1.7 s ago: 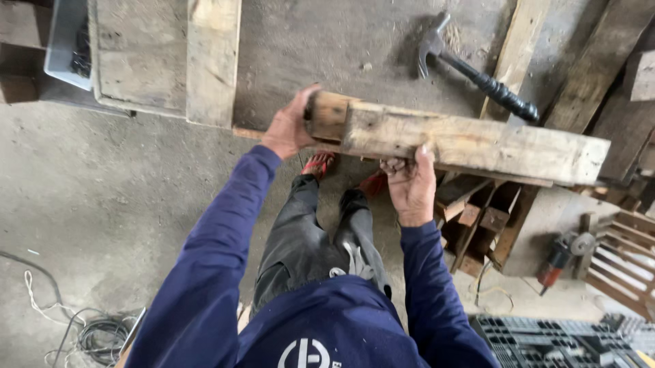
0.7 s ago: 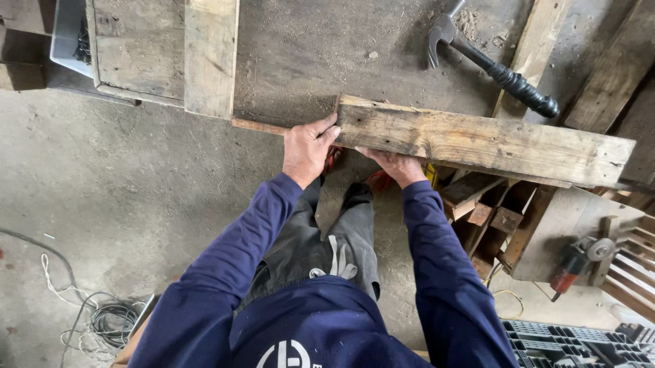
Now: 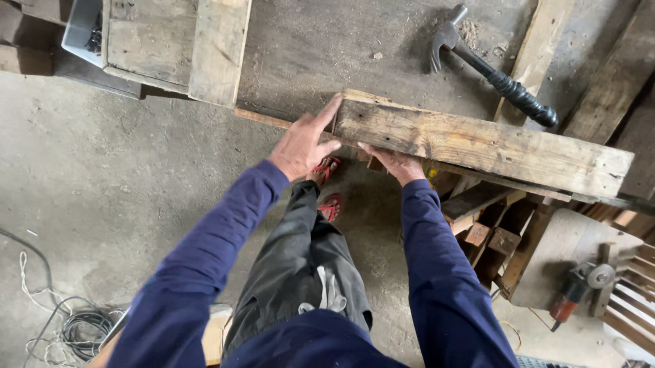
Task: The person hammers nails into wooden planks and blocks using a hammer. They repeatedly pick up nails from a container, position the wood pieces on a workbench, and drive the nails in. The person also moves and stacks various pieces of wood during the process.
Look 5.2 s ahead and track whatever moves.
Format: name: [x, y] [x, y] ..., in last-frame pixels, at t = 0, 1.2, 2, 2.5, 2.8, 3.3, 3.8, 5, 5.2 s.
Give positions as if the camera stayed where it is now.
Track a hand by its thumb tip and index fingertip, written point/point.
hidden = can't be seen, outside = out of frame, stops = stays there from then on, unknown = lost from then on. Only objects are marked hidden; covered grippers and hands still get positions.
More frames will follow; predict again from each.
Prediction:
pale wooden plank with blocks: [481, 143] [550, 255] stops
handful of dark nails: hidden hidden hidden hidden hidden [93, 127] [93, 133] [190, 173] [300, 220]
left hand: [337, 140]/[336, 92] [329, 185]/[317, 157] [73, 172]/[86, 161] [106, 148]/[101, 140] [110, 146]/[103, 137] [85, 128]/[94, 128] [83, 129]/[101, 127] [173, 169]/[185, 169] [293, 210]/[299, 212]
right hand: [373, 153]/[366, 135] [377, 163]/[409, 135] [107, 153]/[103, 147] [104, 129]/[86, 100] [100, 137]/[89, 122] [108, 118]/[95, 119] [82, 121]/[82, 120] [196, 178]/[198, 171] [303, 223]/[311, 214]

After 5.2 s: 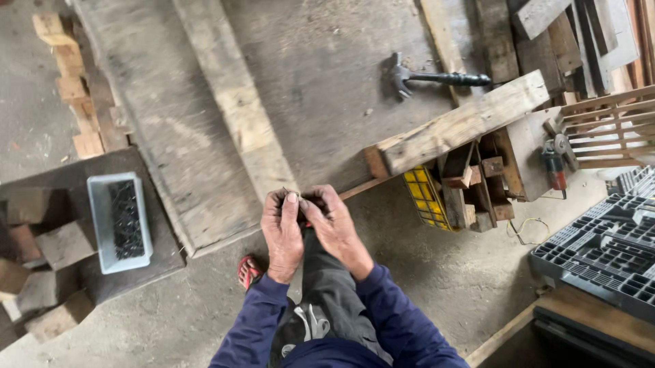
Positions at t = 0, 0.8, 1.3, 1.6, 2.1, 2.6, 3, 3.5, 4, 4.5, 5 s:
pale wooden plank with blocks: [466, 123] [466, 123] [487, 143] [484, 147] [489, 144] [494, 139] [485, 141] [491, 136] [490, 131] [498, 129] [519, 129]
black-handled claw hammer: [438, 79] [462, 81] [473, 206] [434, 234] [430, 231] [446, 217] [435, 223] [442, 214] [435, 213] [429, 206] [439, 205]
handful of dark nails: [301, 202] [431, 141] [421, 147] [426, 162] [429, 168] [430, 168] hidden hidden hidden hidden [418, 154]
left hand: [291, 197]/[296, 197] [440, 138]/[433, 137] [429, 152]/[426, 153] [433, 166]/[431, 163] [431, 172]/[435, 167] [427, 167]/[432, 162] [412, 141]/[409, 132] [412, 141]/[408, 138] [410, 138]/[406, 126] [414, 126]/[403, 133] [424, 149]/[418, 149]
right hand: [304, 203]/[305, 196] [478, 86]/[484, 76] [472, 215]/[461, 216] [431, 245]/[429, 249] [432, 247]/[427, 248] [452, 233]/[441, 241] [443, 234]/[435, 242] [458, 230]/[450, 236] [448, 229]/[443, 232] [438, 220]/[434, 227] [448, 222]/[446, 229]

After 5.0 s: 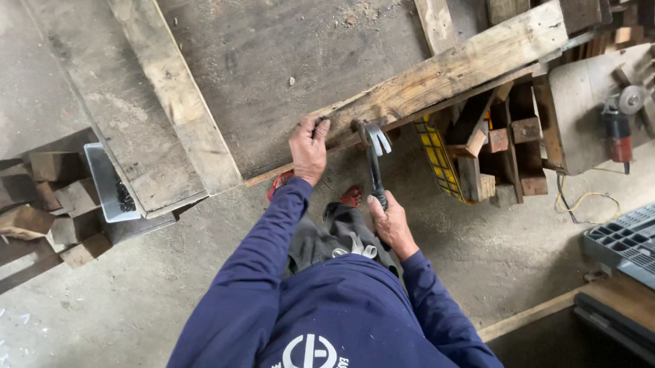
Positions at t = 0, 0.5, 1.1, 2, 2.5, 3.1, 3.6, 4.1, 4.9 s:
pale wooden plank with blocks: [445, 77] [445, 69] [449, 63] [443, 75] [452, 77] [446, 47] [464, 45] [466, 30] [533, 151]
black-handled claw hammer: [376, 176] [376, 172] [379, 179] [382, 174] [388, 171] [366, 166] [309, 94] [302, 76] [302, 76]
handful of dark nails: [318, 126] [322, 128] hidden hidden hidden hidden [297, 149] hidden hidden
left hand: [324, 119]/[321, 118] [328, 124]/[326, 120] [346, 139]/[325, 107] [336, 153]/[317, 108] [342, 156]/[323, 110] [333, 144]/[317, 102] [313, 148]/[309, 142] [370, 93]/[366, 85] [479, 174]/[492, 168]
right hand: [370, 198]/[374, 205] [370, 198]/[376, 204] [371, 206]/[379, 208] [377, 198]/[380, 205] [377, 197]/[380, 204] [357, 181]/[364, 189] [340, 99]/[337, 80] [440, 74]/[438, 78] [472, 190]/[456, 171]

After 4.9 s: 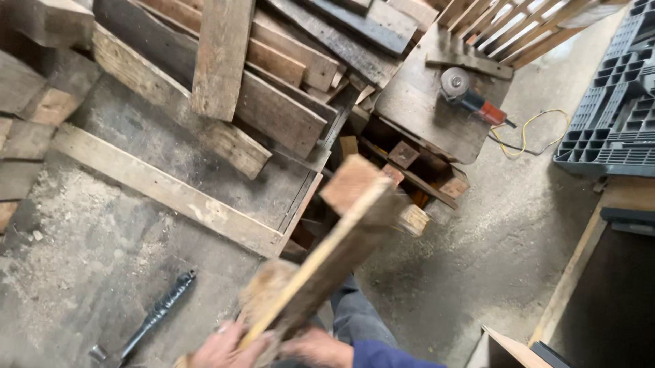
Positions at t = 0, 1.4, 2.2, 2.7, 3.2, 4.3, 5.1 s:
pale wooden plank with blocks: [317, 261] [361, 227] stops
black-handled claw hammer: [148, 322] [148, 322] [148, 322] [148, 322] [148, 322] [148, 322] [129, 360]
handful of dark nails: hidden [268, 195] [129, 333] [26, 337] hidden hidden hidden
brown wooden block: outside outside outside outside outside [12, 334] [43, 357]
light tan wooden block: outside outside outside outside outside [49, 298] [85, 320]
dark grey wooden block: outside outside outside outside outside [77, 263] [123, 281]
left hand: [265, 335]/[271, 324] [264, 200]/[269, 188] [125, 338]/[113, 332] [22, 329]/[13, 322] outside [76, 346]/[17, 324] outside
right hand: [281, 340]/[273, 317] [278, 198]/[272, 187] [203, 232]/[189, 208] [84, 273]/[82, 258] [9, 161]/[67, 141] [116, 254]/[142, 246] [152, 347]/[144, 326]

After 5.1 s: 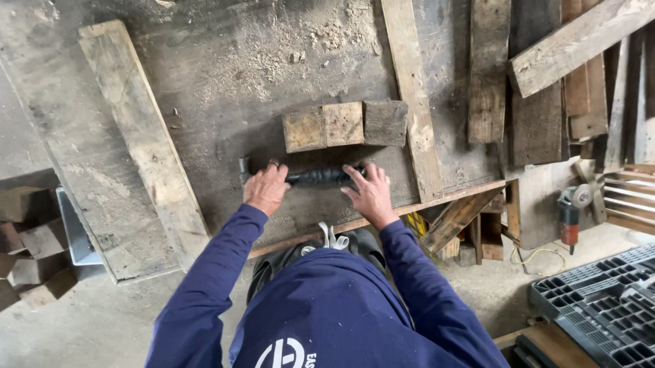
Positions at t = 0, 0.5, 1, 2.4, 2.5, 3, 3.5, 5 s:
black-handled claw hammer: [307, 177] [254, 187] [240, 101] [246, 101] stops
handful of dark nails: hidden hidden hidden [398, 249] [401, 246] [384, 233] [370, 193] hidden
brown wooden block: [304, 130] [304, 130] [306, 130] [503, 204] [502, 203] [528, 203] [504, 185] [520, 189]
light tan wooden block: [343, 124] [343, 124] [343, 124] [343, 124] [343, 124] [343, 124] [343, 124] [404, 204]
dark grey wooden block: [385, 123] [385, 123] [385, 123] [385, 123] [385, 123] [385, 123] [385, 123] [471, 179]
left hand: [289, 188]/[280, 174] [233, 197]/[224, 192] [242, 130]/[222, 119] [411, 250]/[408, 237] [413, 249]/[409, 237] [406, 234]/[394, 215] [389, 195]/[371, 165] [388, 221]/[384, 177]
right hand: [346, 187]/[353, 167] [334, 210]/[339, 183] [315, 159]/[311, 108] [507, 216]/[503, 179] [515, 215]/[502, 179] [545, 223]/[580, 182] [471, 194]/[489, 166] [462, 203]/[507, 159]

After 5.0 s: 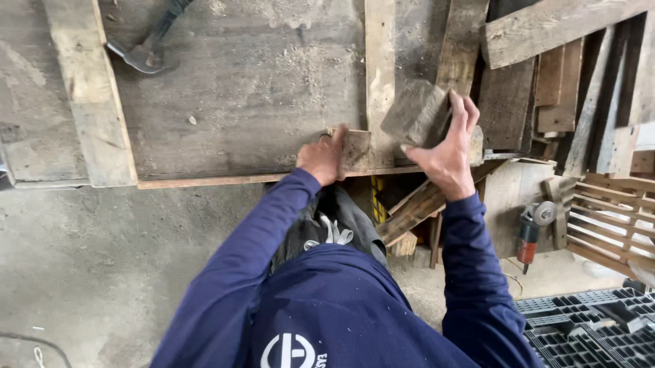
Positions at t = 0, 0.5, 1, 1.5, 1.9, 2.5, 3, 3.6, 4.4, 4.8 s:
handful of dark nails: hidden hidden [246, 201] [292, 183] [338, 163] hidden hidden hidden hidden hidden
light tan wooden block: [353, 150] [358, 156] [372, 157] [372, 157] [372, 157] [372, 157] [372, 157] hidden hidden hidden
dark grey wooden block: [417, 113] [411, 145] [260, 161] [256, 164] [267, 161] [267, 161] [267, 161] [267, 161] hidden hidden
dark-stained wooden plank: [568, 20] [568, 20] [568, 20] [568, 20] [568, 20] outside outside [507, 139] [399, 137] [351, 142]
left hand: [335, 169]/[337, 119] [355, 184]/[343, 124] [257, 204]/[245, 186] [257, 166]/[245, 148] [352, 169]/[353, 152] [530, 55]/[510, 68] [555, 117]/[536, 117] [392, 164]/[428, 153] [238, 147]/[238, 133] [212, 154]/[201, 145]
right hand: [406, 145]/[453, 91] [396, 175]/[448, 125] [272, 185]/[262, 135] [265, 195]/[263, 144] [358, 187]/[382, 166] [496, 140]/[508, 131] [492, 144]/[508, 136] [560, 128]/[547, 122] [437, 148]/[423, 143] [378, 160]/[374, 169]

